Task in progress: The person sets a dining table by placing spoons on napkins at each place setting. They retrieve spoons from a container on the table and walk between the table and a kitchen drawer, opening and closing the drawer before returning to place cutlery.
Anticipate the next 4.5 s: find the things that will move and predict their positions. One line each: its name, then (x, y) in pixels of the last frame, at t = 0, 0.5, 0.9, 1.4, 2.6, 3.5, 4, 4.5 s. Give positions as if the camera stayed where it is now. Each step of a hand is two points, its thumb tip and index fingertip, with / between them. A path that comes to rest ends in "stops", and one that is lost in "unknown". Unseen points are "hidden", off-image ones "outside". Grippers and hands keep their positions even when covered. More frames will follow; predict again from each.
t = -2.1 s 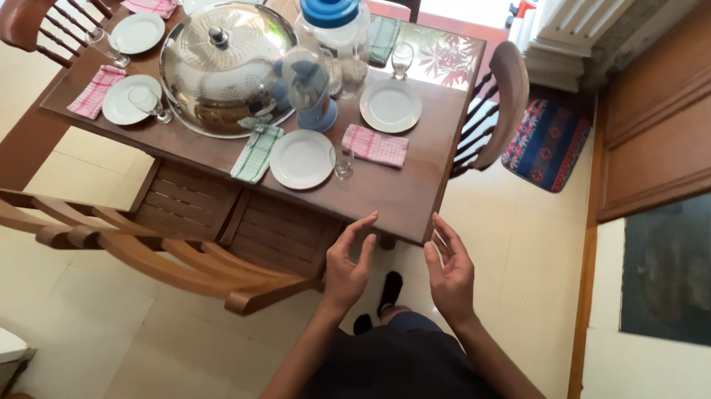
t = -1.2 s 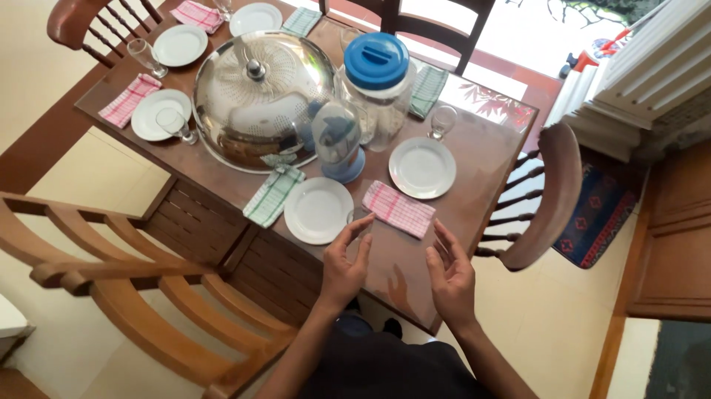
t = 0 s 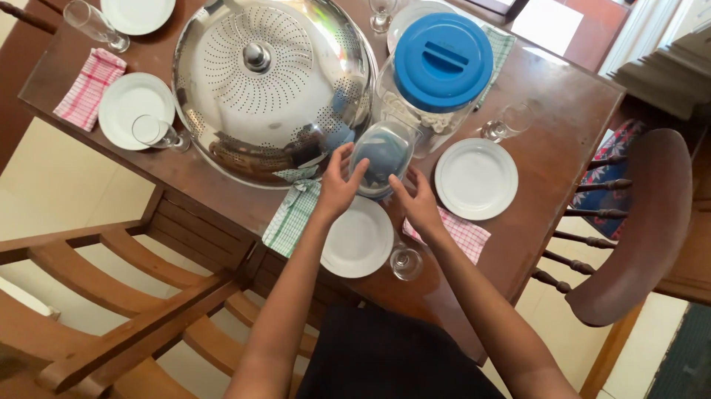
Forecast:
clear plastic cutlery holder lid: (381, 153) (381, 154) (384, 150) (384, 152) (387, 158) (375, 144) (347, 118) (329, 113)
left hand: (370, 161)/(354, 144) (372, 164)/(359, 150) (380, 167)/(359, 157) (387, 160)/(362, 132) (393, 181)/(356, 139) (392, 185)/(339, 141) (353, 158)/(346, 152) (323, 138)/(322, 136)
right hand: (387, 176)/(408, 165) (387, 172)/(401, 161) (403, 163)/(407, 147) (387, 180)/(408, 154) (399, 191)/(413, 149) (394, 177)/(412, 143) (363, 141)/(366, 118) (328, 113)/(329, 97)

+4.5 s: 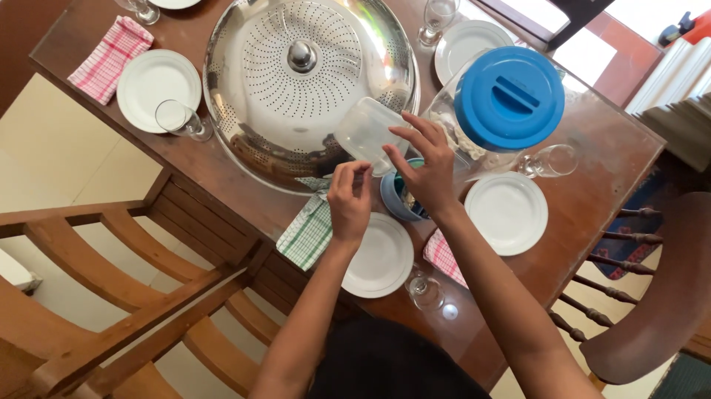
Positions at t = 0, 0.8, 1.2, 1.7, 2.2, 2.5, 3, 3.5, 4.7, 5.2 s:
metal spoon: hidden hidden hidden hidden hidden hidden hidden (444, 201) (499, 260) (516, 289)
left hand: (372, 168)/(372, 166) (372, 176)/(367, 176) (406, 225)/(416, 220) (432, 242)/(432, 240) (428, 221)/(425, 216) (428, 213)/(426, 210) (429, 211)/(428, 207) (436, 213)/(434, 205) (506, 274)/(501, 265) (514, 310)/(500, 298)
right hand: (384, 144)/(389, 128) (407, 154)/(419, 147) (470, 212)/(453, 197) (463, 240)/(458, 230) (448, 211)/(444, 200) (443, 201)/(440, 196) (439, 201)/(439, 199) (448, 192)/(446, 191) (488, 266)/(491, 256) (511, 291)/(502, 278)

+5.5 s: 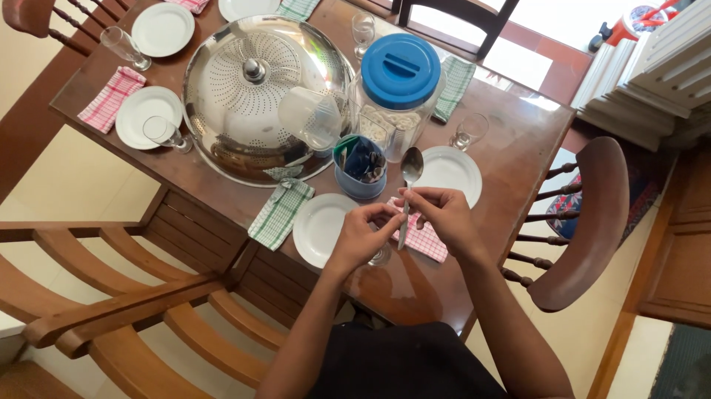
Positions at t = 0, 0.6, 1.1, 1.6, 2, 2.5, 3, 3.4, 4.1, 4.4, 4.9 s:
metal spoon: (408, 193) (421, 213) (436, 267) (443, 342) (463, 363) (532, 333) (522, 302) (517, 270) (545, 239) (543, 244) (497, 228)
left hand: (405, 220)/(403, 220) (418, 238)/(418, 241) (435, 297)/(434, 296) (441, 372)/(440, 370) (463, 393)/(462, 389) (540, 361)/(537, 358) (532, 329)/(527, 326) (534, 299)/(527, 293) (569, 260)/(560, 255) (568, 265)/(560, 260) (517, 248)/(510, 244)
right hand: (405, 194)/(405, 190) (419, 218)/(415, 206) (434, 273)/(429, 257) (442, 350)/(435, 327) (465, 374)/(453, 348) (537, 346)/(517, 321) (526, 320)/(508, 296) (525, 285)/(507, 265) (561, 251)/(536, 237) (558, 256)/(533, 242) (512, 239)/(494, 228)

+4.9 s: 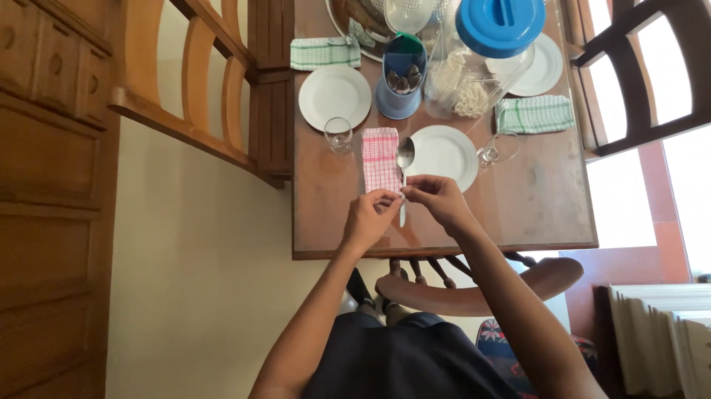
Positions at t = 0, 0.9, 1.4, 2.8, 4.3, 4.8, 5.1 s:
metal spoon: (404, 178) (394, 168) stops
left hand: (397, 203)/(399, 200) (390, 183)/(390, 181) (390, 181)/(390, 178) (391, 182)/(391, 179) (389, 176)/(389, 175) (392, 180)/(389, 169) (400, 210)/(393, 192)
right hand: (402, 193)/(405, 181) (399, 177)/(396, 169) (397, 174)/(395, 168) (395, 175)/(394, 171) (398, 173)/(398, 170) (409, 179)/(419, 163) (422, 209)/(436, 181)

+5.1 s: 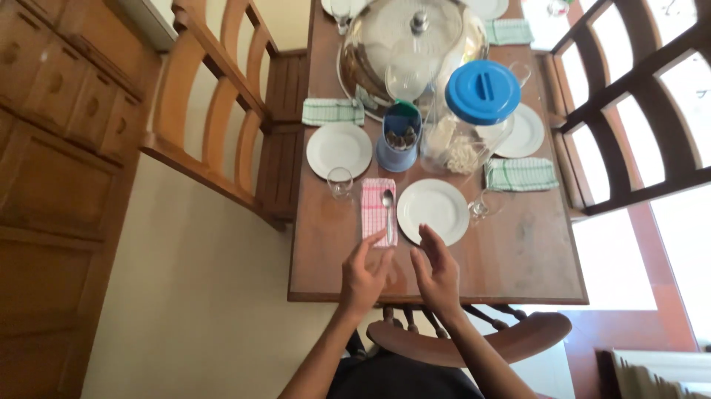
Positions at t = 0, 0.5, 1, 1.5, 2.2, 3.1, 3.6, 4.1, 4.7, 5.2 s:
metal spoon: hidden hidden hidden hidden hidden hidden hidden hidden (394, 104) (387, 91)
left hand: (391, 252)/(385, 235) (386, 272)/(376, 248) (360, 279)/(351, 255) (290, 271)/(289, 248) (285, 224)/(290, 209) (351, 121)/(356, 120) (381, 114)/(383, 112) (386, 119)/(389, 118) (391, 99)/(391, 99) (383, 98)/(386, 93)
right hand: (412, 251)/(425, 226) (418, 274)/(432, 245) (399, 281)/(413, 254) (334, 278)/(352, 254) (331, 236)/(343, 219) (381, 139)/(385, 135) (395, 118)/(395, 114) (394, 122)/(394, 122) (399, 110)/(399, 107) (396, 87)/(395, 87)

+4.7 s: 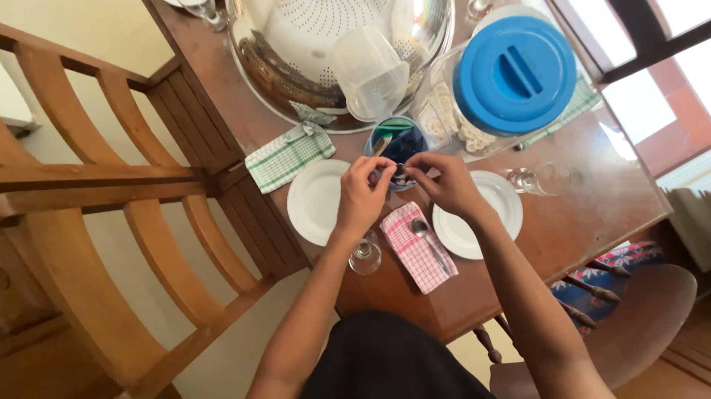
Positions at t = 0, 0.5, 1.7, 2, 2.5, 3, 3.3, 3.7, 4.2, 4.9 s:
metal spoon: (401, 170) (404, 192) (422, 271) (426, 283) (422, 292) (413, 326) (400, 369) outside outside outside
left hand: (395, 169)/(394, 167) (401, 200)/(400, 190) (411, 304)/(413, 294) (415, 311)/(411, 301) (412, 321)/(410, 307) (407, 362)/(404, 345) outside/(390, 386) outside outside outside
right hand: (410, 172)/(408, 166) (421, 189)/(416, 187) (437, 263)/(423, 255) (418, 299)/(415, 292) (417, 301)/(415, 289) (407, 337)/(407, 315) (394, 378)/(397, 355) outside outside outside

